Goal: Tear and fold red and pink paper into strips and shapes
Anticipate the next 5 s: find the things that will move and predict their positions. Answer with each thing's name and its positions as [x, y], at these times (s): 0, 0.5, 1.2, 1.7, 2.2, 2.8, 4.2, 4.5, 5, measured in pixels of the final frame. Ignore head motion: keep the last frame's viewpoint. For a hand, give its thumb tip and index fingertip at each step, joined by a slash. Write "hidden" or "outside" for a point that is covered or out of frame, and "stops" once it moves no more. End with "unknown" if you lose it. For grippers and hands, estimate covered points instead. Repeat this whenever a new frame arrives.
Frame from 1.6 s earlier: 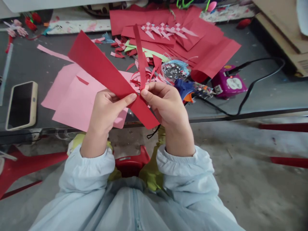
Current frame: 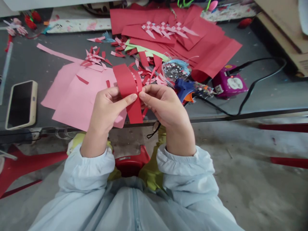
wide red paper strip: [127, 87] [125, 84] [124, 85] [127, 87] [128, 88] [127, 88] [121, 83] [118, 80] [117, 79]
narrow red paper strip: [138, 79] [137, 84] [139, 81] [140, 80] [145, 77] [138, 84] [136, 79] [141, 77] [140, 77]
left hand: [142, 96]/[137, 92] [140, 93]/[133, 92] [137, 90]/[130, 92] [139, 92]/[135, 90] [142, 94]/[135, 92] [142, 97]/[137, 91] [135, 90]/[130, 91] [134, 88]/[127, 90] [132, 88]/[126, 89]
right hand: [134, 95]/[140, 98] [133, 98]/[138, 98] [133, 97]/[138, 97] [132, 93]/[139, 96] [139, 89]/[142, 93] [136, 93]/[141, 96] [132, 90]/[137, 94] [135, 89]/[140, 92] [133, 91]/[139, 91]

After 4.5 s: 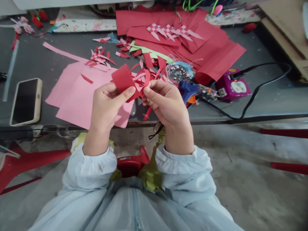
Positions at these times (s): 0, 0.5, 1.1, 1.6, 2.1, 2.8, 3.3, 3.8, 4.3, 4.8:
wide red paper strip: [124, 80] [123, 79] [116, 73] [100, 65] [61, 62] [100, 77] [131, 86] [134, 78] [132, 51] [131, 62]
narrow red paper strip: [147, 77] [146, 77] [155, 68] [158, 68] outside [156, 83] hidden hidden hidden hidden
left hand: [140, 87]/[132, 90] [137, 87]/[131, 89] [124, 85]/[121, 87] [96, 84]/[94, 73] [81, 80]/[63, 59] [100, 94]/[101, 73] [124, 101]/[130, 82] [117, 102]/[116, 98] [98, 100]/[101, 95] [76, 101]/[82, 92]
right hand: [142, 88]/[145, 92] [139, 91]/[144, 91] [149, 86]/[156, 82] [160, 77]/[161, 70] outside [161, 89]/[157, 91] [129, 82]/[138, 90] [134, 80]/[141, 80] [134, 50]/[135, 50] [139, 63]/[138, 68]

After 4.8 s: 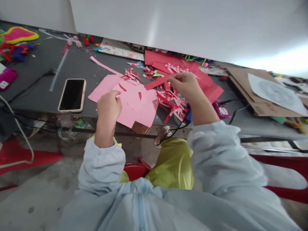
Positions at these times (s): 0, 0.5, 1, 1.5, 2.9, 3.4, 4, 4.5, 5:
rectangular pink paper sheet: [132, 105] [132, 105] [131, 102] [139, 111] [147, 113] [149, 112] [146, 109] [141, 116] [146, 119]
small slanted red paper scrap: [123, 87] [123, 87] [123, 87] [123, 87] [123, 87] [134, 105] [121, 97] [127, 100] [127, 100]
left hand: [118, 98]/[121, 93] [103, 110]/[109, 108] [92, 105]/[101, 100] [107, 104]/[112, 103] [112, 109]/[119, 104] [126, 115]/[138, 115] [121, 106]/[125, 104] [155, 119]/[157, 114] [143, 110]/[141, 102]
right hand: [167, 82]/[168, 85] [144, 120]/[145, 118] [133, 118]/[133, 121] [164, 118]/[160, 120] [172, 115]/[171, 118] [171, 115]/[171, 118] [173, 113]/[170, 115] [172, 110]/[168, 112] [173, 112]/[168, 114]

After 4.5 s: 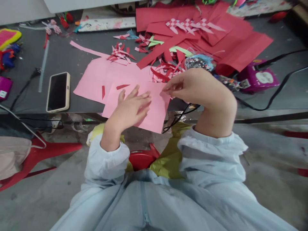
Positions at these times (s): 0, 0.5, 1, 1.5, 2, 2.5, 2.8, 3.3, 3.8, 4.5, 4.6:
rectangular pink paper sheet: [138, 104] [144, 106] [145, 103] [151, 90] [148, 90] [147, 90] [145, 88] [141, 88] [141, 89] [140, 88] [139, 86]
small pointed red paper scrap: [123, 87] [124, 84] [111, 82] stops
left hand: [147, 107]/[152, 101] [132, 98]/[132, 88] [112, 94]/[111, 87] [104, 90]/[103, 85] [105, 97]/[108, 91] [106, 98]/[110, 92] [105, 99]/[108, 93] [108, 99]/[111, 96] [129, 117]/[126, 103] [122, 110]/[125, 103] [123, 108]/[125, 101]
right hand: [170, 92]/[164, 95] [171, 95]/[165, 99] [181, 90]/[172, 92] [191, 79]/[179, 78] [191, 79]/[177, 78] [189, 79]/[176, 78] [187, 78]/[174, 77] [182, 75]/[171, 76] [178, 75]/[167, 76] [153, 96]/[149, 97] [146, 100]/[144, 100]

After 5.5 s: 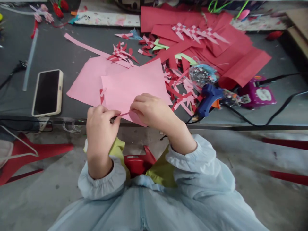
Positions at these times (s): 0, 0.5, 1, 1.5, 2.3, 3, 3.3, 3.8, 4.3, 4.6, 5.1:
left hand: [119, 115]/[119, 113] [119, 114]/[120, 115] [127, 121]/[131, 117] [123, 127]/[123, 113] [120, 130]/[120, 118] [117, 130]/[119, 119] [116, 129]/[118, 120] [116, 129]/[119, 120] [120, 130]/[118, 115] [126, 131]/[122, 114] [131, 132]/[127, 116]
right hand: [135, 108]/[131, 112] [127, 113]/[127, 116] [126, 110]/[125, 115] [126, 109]/[127, 115] [125, 112]/[128, 114] [125, 111]/[127, 115] [124, 112]/[129, 115] [127, 109]/[131, 114] stops

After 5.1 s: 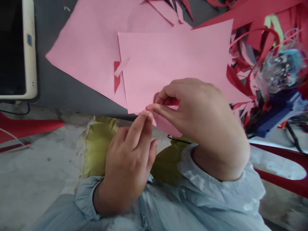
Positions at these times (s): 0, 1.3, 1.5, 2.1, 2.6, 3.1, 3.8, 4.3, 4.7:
rectangular pink paper sheet: [175, 67] [175, 67] [175, 67] [175, 66] [178, 67] [178, 67] [171, 69] [165, 68] [163, 67]
left hand: [153, 140]/[153, 116] [145, 136]/[143, 112] [147, 136]/[145, 111] [146, 134]/[148, 112] [157, 134]/[164, 110] [137, 138]/[142, 113] [132, 139]/[125, 108] [145, 138]/[146, 111] [145, 137]/[150, 111]
right hand: [153, 102]/[157, 110] [169, 104]/[173, 109] [171, 103]/[175, 111] [169, 104]/[175, 109] [170, 103]/[176, 111] [168, 105]/[176, 111] [163, 106]/[171, 112] [159, 109]/[169, 113] [175, 105]/[182, 111]

